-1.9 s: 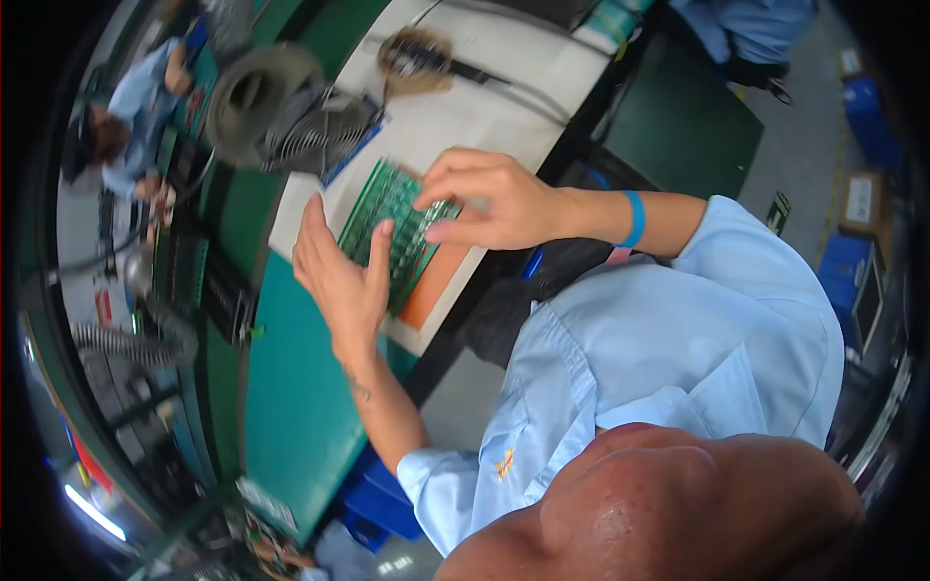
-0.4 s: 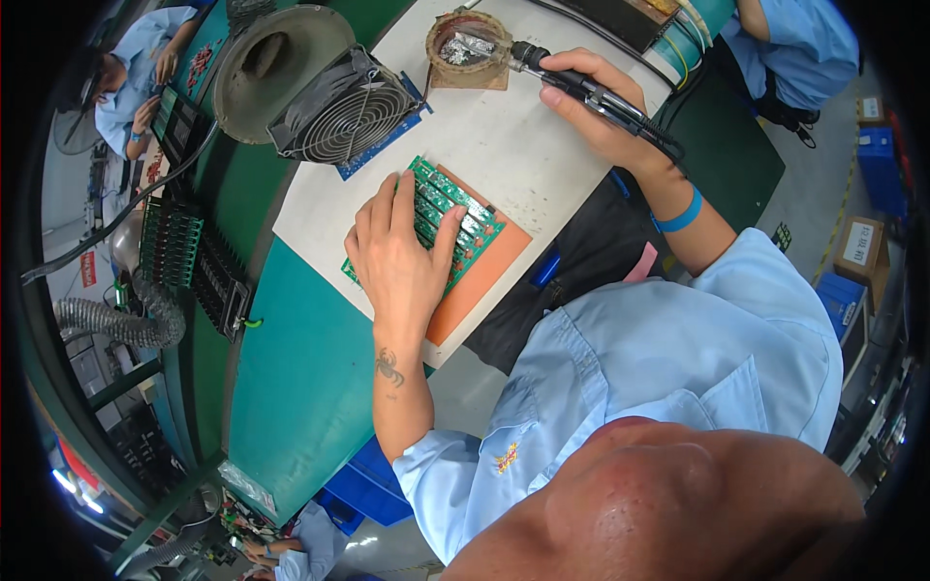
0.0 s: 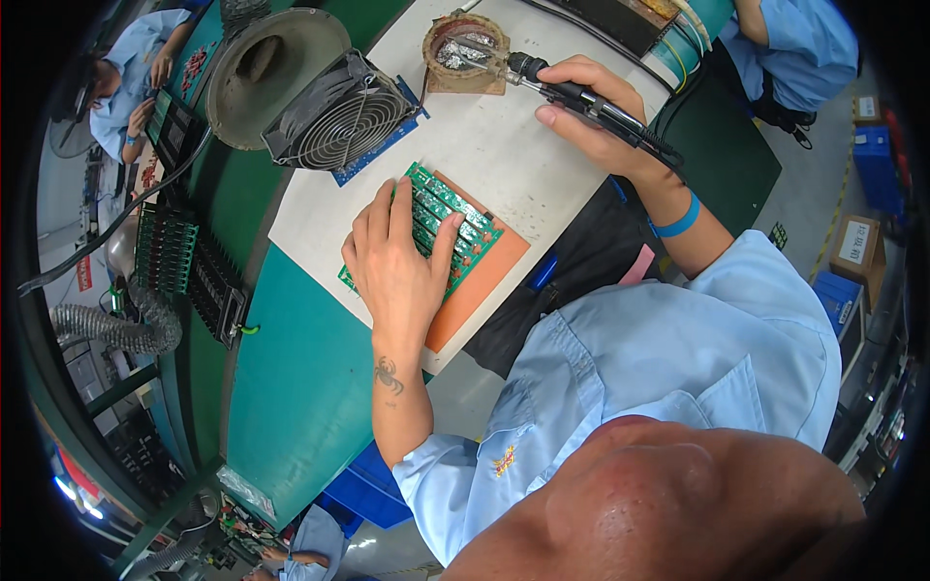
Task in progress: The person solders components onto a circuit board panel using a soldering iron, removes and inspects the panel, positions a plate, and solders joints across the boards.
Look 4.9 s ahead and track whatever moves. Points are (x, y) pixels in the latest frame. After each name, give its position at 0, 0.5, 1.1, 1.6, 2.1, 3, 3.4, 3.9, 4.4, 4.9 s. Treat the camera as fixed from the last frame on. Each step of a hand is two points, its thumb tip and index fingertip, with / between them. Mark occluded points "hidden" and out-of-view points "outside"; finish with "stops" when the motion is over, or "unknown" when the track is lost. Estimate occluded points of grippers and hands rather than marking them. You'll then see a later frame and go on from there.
black soldering iron: (570, 94) (586, 84) (591, 80) (514, 118) (508, 134) (536, 83) (530, 52) (556, 84) (519, 72) (524, 69)
round brown solder waste cup: (465, 54) (465, 54) (465, 54) (465, 54) (488, 64) (507, 63) stops
left hand: (459, 215)/(405, 185) (447, 207)/(389, 175) (585, 113)/(601, 122) (528, 152)/(539, 153) (538, 165)/(547, 172) (550, 102)/(548, 121) (536, 79)/(535, 96) (561, 111)/(563, 124) (539, 89)/(541, 106) (541, 85)/(545, 105)
right hand: (539, 111)/(535, 76) (562, 100)/(567, 50) (599, 177)/(586, 76) (561, 83)/(536, 56) (529, 95)/(520, 74) (612, 179)/(612, 135) (599, 267)/(580, 257) outside outside outside

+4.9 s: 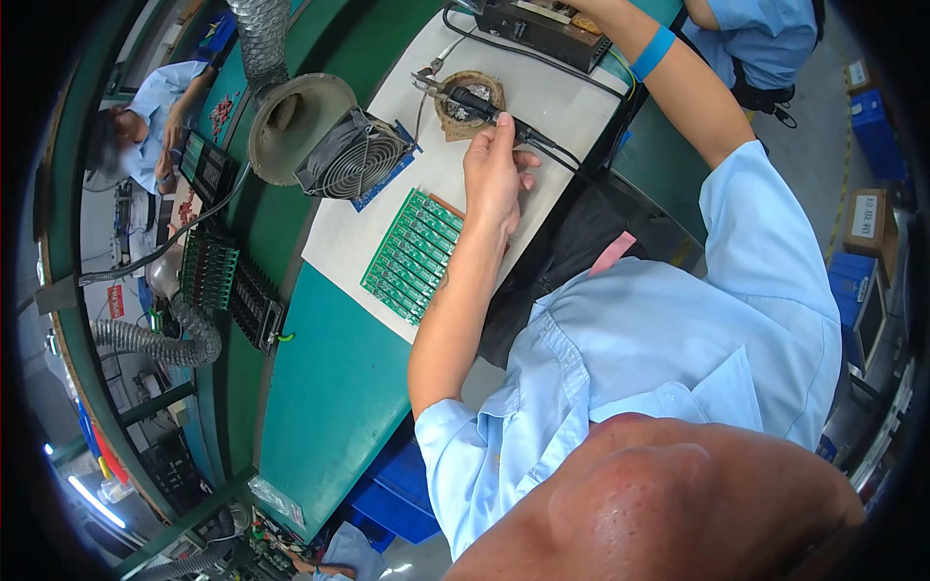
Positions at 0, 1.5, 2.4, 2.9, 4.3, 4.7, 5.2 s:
left hand: (501, 115)/(511, 130) (489, 65)/(435, 15) outside outside (488, 20)/outside (414, 179)/(361, 154) (371, 263)/(347, 258)
right hand: outside outside outside outside (674, 243)/(683, 238) (629, 308)/(637, 286) (532, 131)/(508, 123)

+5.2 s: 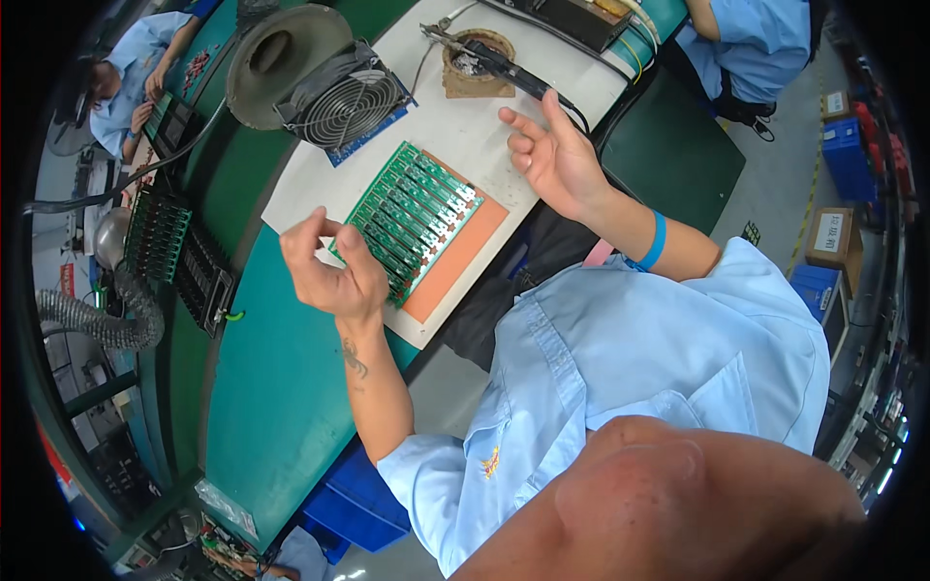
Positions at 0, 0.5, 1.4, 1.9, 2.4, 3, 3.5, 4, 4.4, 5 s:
black soldering iron: (501, 67) (559, 70) (568, 102) stops
left hand: (345, 216)/(318, 207) (345, 218)/(336, 209) (334, 231)/(337, 215) (333, 230)/(338, 212) (335, 228)/(340, 212) stops
right hand: (538, 96)/(510, 89) (613, 77)/(569, 43) (544, 123)/(555, 96) (539, 117)/(541, 85) (544, 117)/(549, 85) stops

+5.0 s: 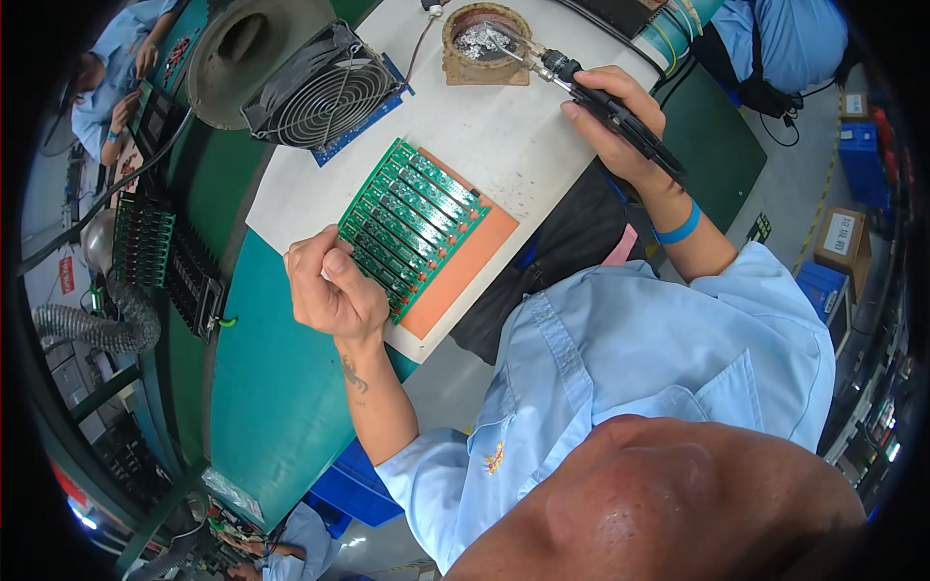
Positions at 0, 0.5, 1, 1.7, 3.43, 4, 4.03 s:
black soldering iron: (597, 99) (609, 109) (593, 157) (587, 177) (589, 156) (623, 97) (620, 97)
right hand: (565, 111)/(570, 75) (583, 133)/(580, 90) (578, 184)/(564, 151) (579, 199)/(564, 173) (563, 172)/(562, 140) (587, 98)/(588, 58) (584, 105)/(582, 64)

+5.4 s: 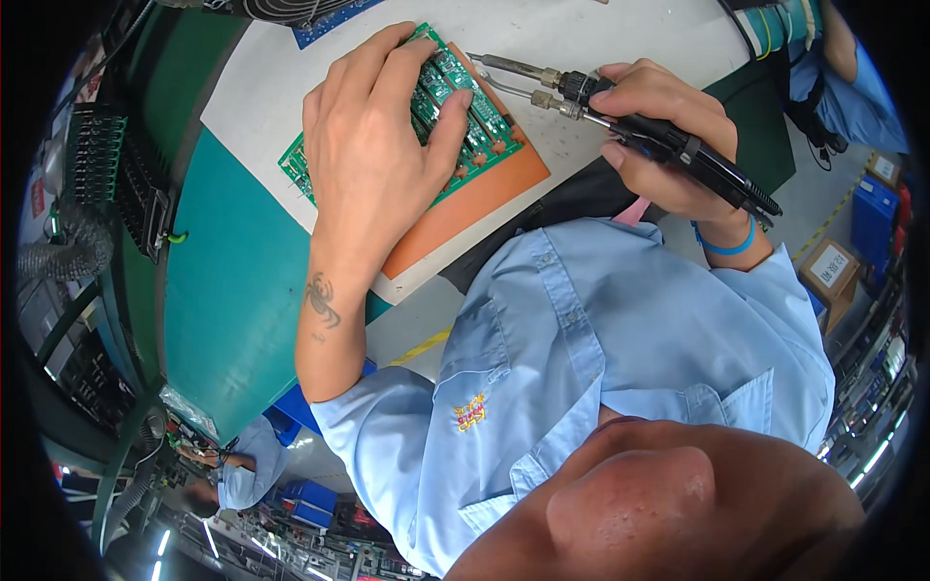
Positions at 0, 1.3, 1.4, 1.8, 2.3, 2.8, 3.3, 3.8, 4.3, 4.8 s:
black soldering iron: (639, 126) (635, 133) (635, 133) (655, 132) (633, 137) (625, 135) (638, 139) (626, 144) (610, 141) (638, 141)
left hand: (453, 95)/(432, 54) (457, 101)/(437, 53) (458, 101)/(437, 52) (458, 100)/(436, 51) (445, 103)/(419, 54) (446, 107)/(419, 59) (448, 103)/(422, 59) (430, 112)/(402, 70) stops
right hand: (610, 157)/(592, 108) (604, 159)/(580, 114) (607, 157)/(585, 110) (624, 162)/(605, 111) (600, 169)/(575, 123) (596, 166)/(565, 121) (605, 170)/(580, 120) (594, 174)/(564, 128) (583, 169)/(547, 130) (602, 172)/(582, 122)

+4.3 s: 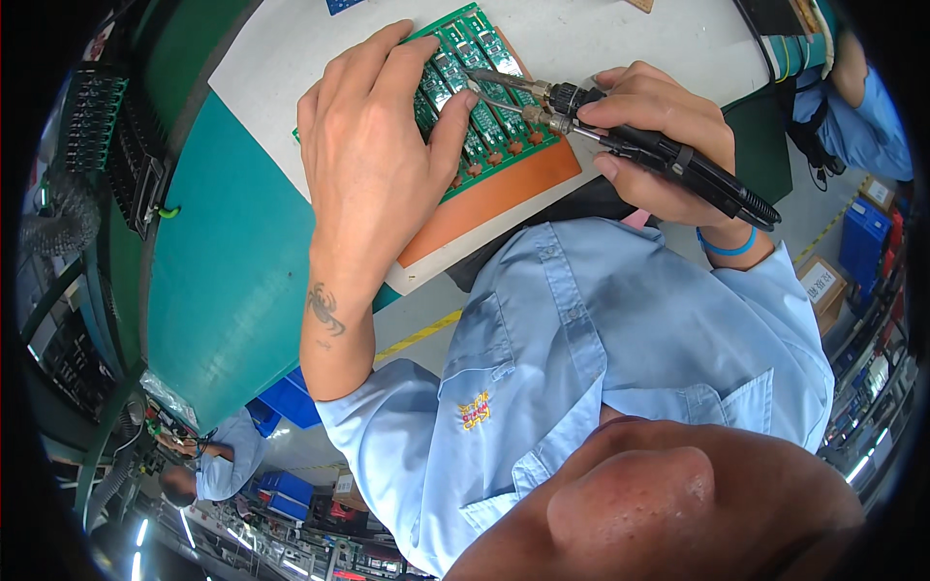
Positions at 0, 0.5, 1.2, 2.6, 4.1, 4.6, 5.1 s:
black soldering iron: (635, 139) (663, 142) (612, 134) (617, 145) (602, 143) (617, 141) (601, 147)
left hand: (455, 100)/(432, 55) (452, 94)/(430, 51) (456, 81)/(429, 38) (440, 102)/(417, 59) (426, 113)/(408, 68) (430, 106)/(408, 65) (409, 112)/(381, 71)
right hand: (604, 164)/(578, 122) (623, 169)/(614, 118) (559, 168)/(562, 111) (591, 167)/(558, 125) (576, 167)/(537, 128) (582, 166)/(550, 122) (575, 173)/(539, 131)

